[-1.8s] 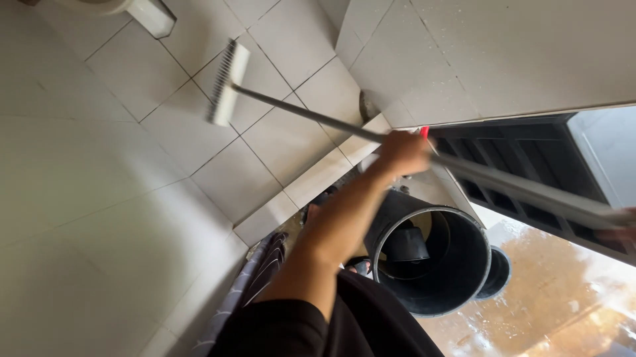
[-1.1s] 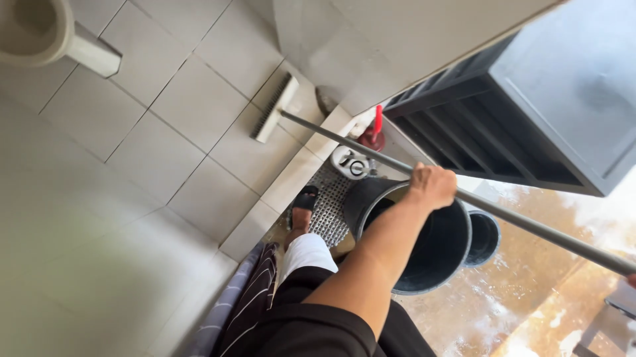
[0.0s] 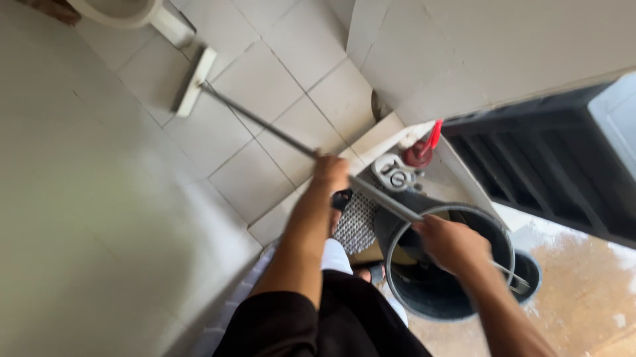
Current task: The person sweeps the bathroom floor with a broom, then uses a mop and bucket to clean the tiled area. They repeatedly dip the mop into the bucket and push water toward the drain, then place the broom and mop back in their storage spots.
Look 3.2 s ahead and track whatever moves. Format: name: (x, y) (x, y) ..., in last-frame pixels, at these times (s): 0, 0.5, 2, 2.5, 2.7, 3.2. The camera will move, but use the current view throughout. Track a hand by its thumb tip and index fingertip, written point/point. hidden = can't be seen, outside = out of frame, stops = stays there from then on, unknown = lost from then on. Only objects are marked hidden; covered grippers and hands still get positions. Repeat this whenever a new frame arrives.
long-handled floor brush with white head: (298, 147) (420, 215) (320, 150) (399, 214) (331, 185) (266, 158)
left hand: (344, 185)/(343, 179) (479, 294)/(481, 292) (364, 214)/(362, 205) (461, 311)/(458, 303) (386, 261)/(387, 255) (309, 195)/(309, 188)
right hand: (419, 227)/(425, 229) outside (420, 287)/(402, 286) outside/(479, 356) (454, 340)/(441, 332) (384, 254)/(391, 261)

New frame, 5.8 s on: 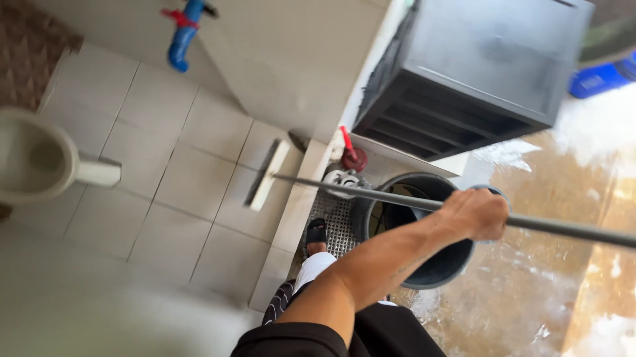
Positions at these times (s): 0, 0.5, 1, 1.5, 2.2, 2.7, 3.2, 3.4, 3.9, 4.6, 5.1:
long-handled floor brush with white head: (388, 197) (441, 230) outside outside outside outside outside outside outside outside outside
left hand: (492, 222)/(492, 224) (549, 252)/(539, 245) outside outside outside outside outside outside outside outside outside

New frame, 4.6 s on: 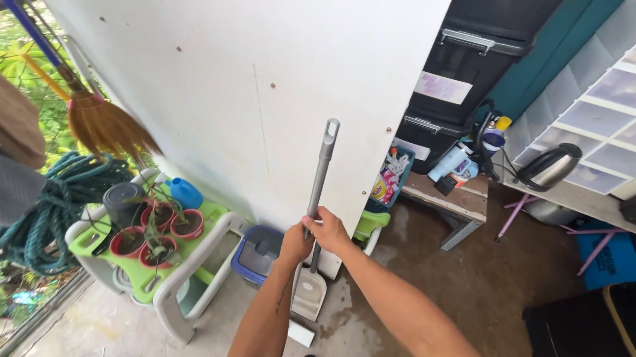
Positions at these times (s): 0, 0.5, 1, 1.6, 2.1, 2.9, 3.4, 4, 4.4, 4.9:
long-handled floor brush with white head: (313, 206) (400, 204) (400, 204) hidden hidden hidden hidden hidden hidden hidden
left hand: (311, 232)/(305, 228) (394, 209)/(395, 196) (458, 213)/(467, 206) (448, 317)/(461, 322) outside outside outside outside outside outside
right hand: (300, 219)/(306, 214) (396, 208)/(420, 203) (460, 234)/(470, 242) (410, 325)/(406, 330) outside outside outside outside outside outside

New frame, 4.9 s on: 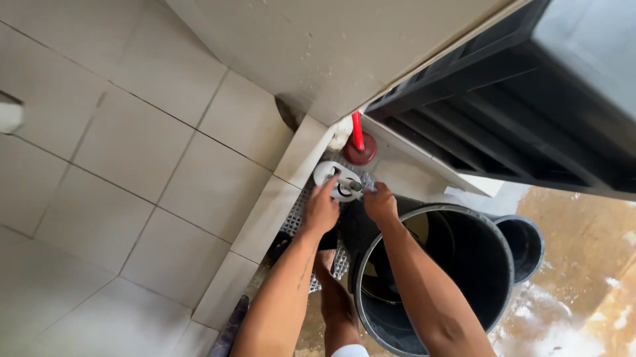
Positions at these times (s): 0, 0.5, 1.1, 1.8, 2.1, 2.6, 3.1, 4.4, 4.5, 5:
white toilet brush holder with two brushes: (337, 180) (340, 180) (348, 179) (352, 181) (317, 187) (155, 143) outside outside outside outside
left hand: (337, 203)/(336, 179) (339, 222)/(339, 213) (330, 245)/(331, 243) (328, 279)/(329, 275) (309, 310)/(310, 300) (213, 308)/(214, 292) outside outside outside outside
right hand: (366, 189)/(376, 183) (342, 220)/(341, 222) (337, 236)/(335, 242) (338, 264)/(340, 268) (325, 281)/(330, 284) (215, 266)/(228, 260) (38, 146)/(83, 147) outside outside outside

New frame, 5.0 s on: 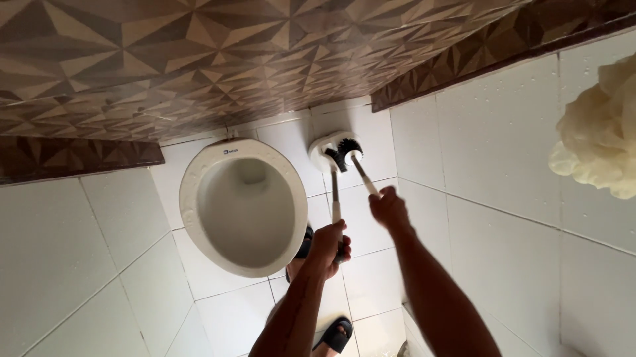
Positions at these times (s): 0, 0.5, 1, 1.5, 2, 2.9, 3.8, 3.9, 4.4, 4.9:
white toilet brush holder with two brushes: (336, 154) (355, 143) (367, 147) (372, 140) (360, 133) stops
left hand: (342, 225)/(346, 230) (350, 181)/(345, 170) (380, 164)/(375, 161) (394, 141)/(389, 135) (378, 171)/(361, 142) outside outside outside outside outside
right hand: (374, 196)/(383, 195) (401, 155)/(406, 143) (405, 157)/(409, 152) (422, 154)/(432, 143) (410, 206)/(430, 196) outside outside outside outside outside

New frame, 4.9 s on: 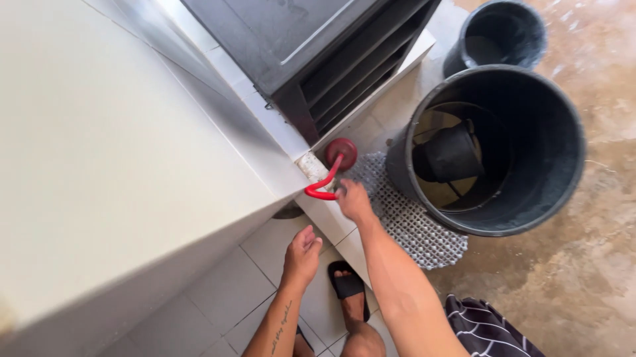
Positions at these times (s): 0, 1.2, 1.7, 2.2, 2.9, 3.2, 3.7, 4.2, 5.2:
red plunger: (336, 165) (285, 304) outside outside outside outside outside outside outside
left hand: (319, 242)/(311, 229) outside outside outside outside outside outside outside outside
right hand: (336, 192)/(341, 182) outside outside outside outside outside outside outside outside

